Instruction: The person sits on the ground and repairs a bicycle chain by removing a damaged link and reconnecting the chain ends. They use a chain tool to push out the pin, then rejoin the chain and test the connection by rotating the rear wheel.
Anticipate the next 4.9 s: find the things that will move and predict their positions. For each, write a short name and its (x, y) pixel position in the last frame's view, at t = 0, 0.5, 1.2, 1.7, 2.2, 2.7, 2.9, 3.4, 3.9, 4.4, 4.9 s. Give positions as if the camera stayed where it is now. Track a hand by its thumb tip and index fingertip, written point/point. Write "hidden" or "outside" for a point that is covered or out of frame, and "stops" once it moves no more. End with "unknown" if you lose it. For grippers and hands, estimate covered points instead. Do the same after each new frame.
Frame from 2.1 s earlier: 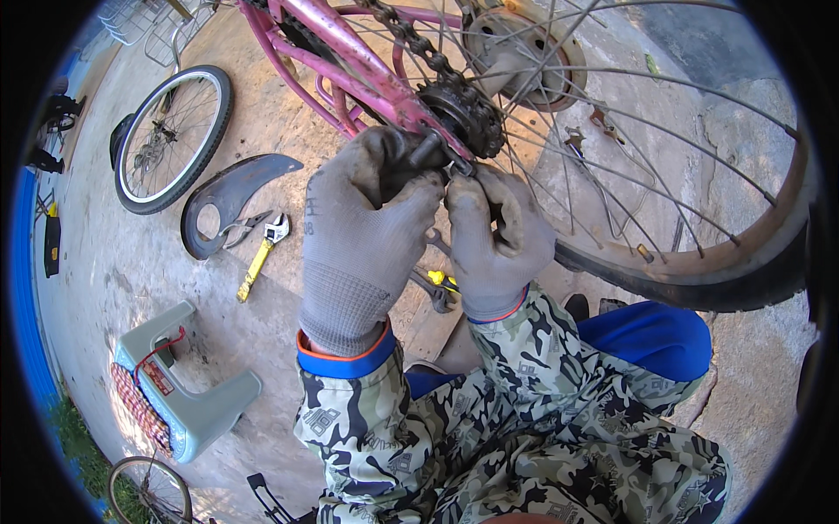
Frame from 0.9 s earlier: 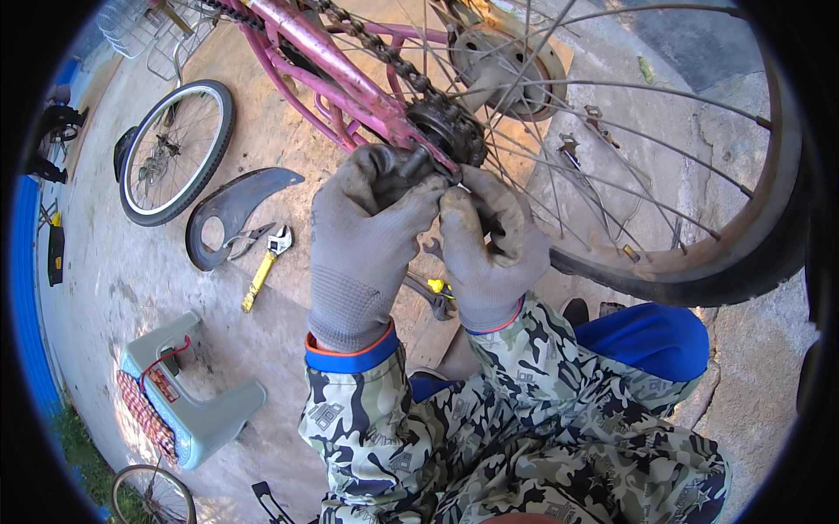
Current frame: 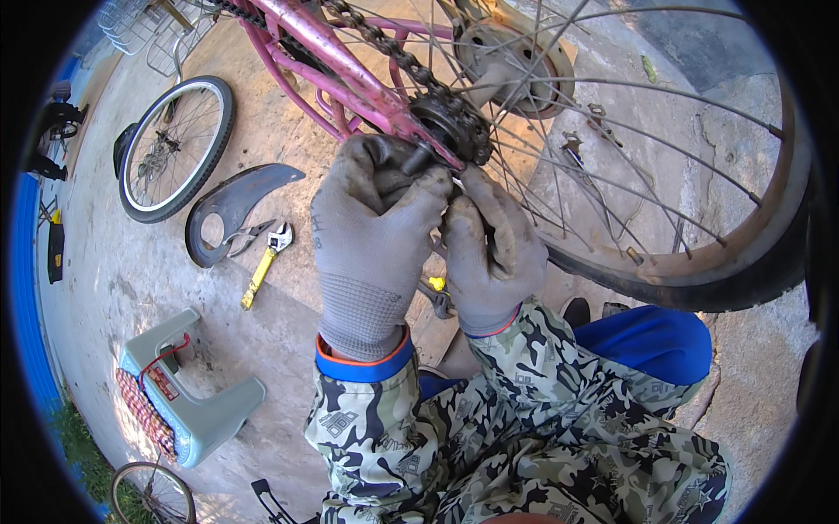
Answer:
small metal chain tensioner with nut: (455, 182) (460, 183) (445, 188) (449, 198) hidden hidden hidden hidden hidden hidden hidden
left hand: (435, 176)/(414, 157) (430, 167)/(414, 158) (415, 184)/(411, 158) (435, 175)/(422, 147) stops
right hand: (455, 209)/(470, 174) (454, 214)/(466, 176) (474, 182)/(465, 178) (477, 175)/(460, 193) (467, 180)/(453, 191) (467, 178)/(449, 194) (475, 175)/(455, 196) (467, 179)/(453, 191) (470, 174)/(454, 192) (470, 174)/(450, 194) (474, 171)/(451, 202)

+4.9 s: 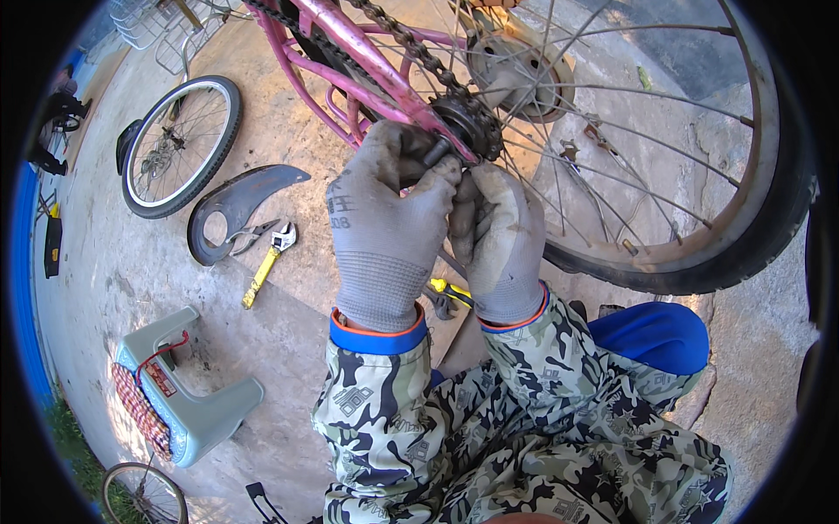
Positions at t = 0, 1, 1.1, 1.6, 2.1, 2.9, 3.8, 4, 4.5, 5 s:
left hand: (446, 167)/(434, 137) (447, 167)/(432, 141) (448, 166)/(433, 141) (447, 164)/(432, 141) (446, 165)/(431, 139) (480, 162)/(446, 145) (438, 154)/(431, 149) stops
right hand: (488, 166)/(465, 196) (487, 168)/(470, 187) (487, 168)/(471, 185) (497, 170)/(460, 198) (489, 166)/(464, 193) (497, 161)/(475, 181) (484, 168)/(463, 186) (491, 165)/(464, 187) (480, 172)/(462, 188) (491, 177)/(454, 188)

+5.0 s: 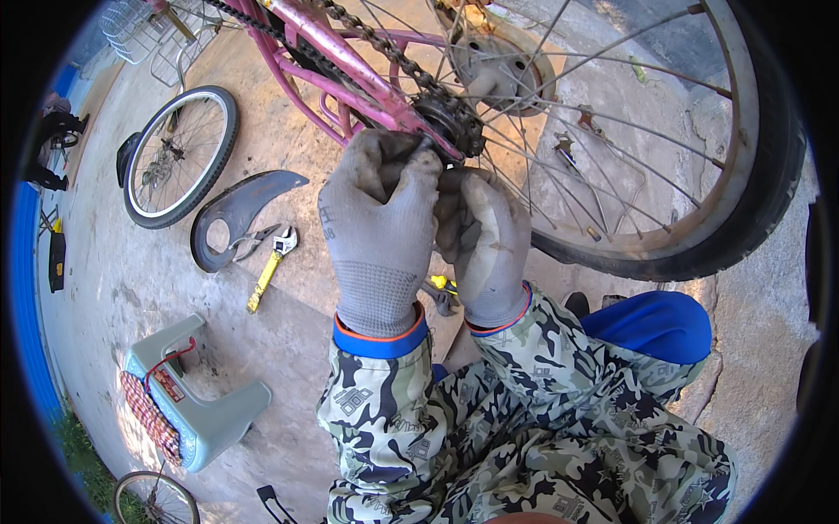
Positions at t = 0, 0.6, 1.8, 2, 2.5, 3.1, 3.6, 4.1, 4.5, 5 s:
right hand: (478, 174)/(443, 186) (492, 173)/(453, 204) (462, 186)/(453, 179) (459, 176)/(447, 178) (456, 173)/(445, 180) (462, 170)/(447, 176) (478, 165)/(444, 186) (464, 167)/(450, 183) (477, 167)/(458, 193) (474, 163)/(459, 192)

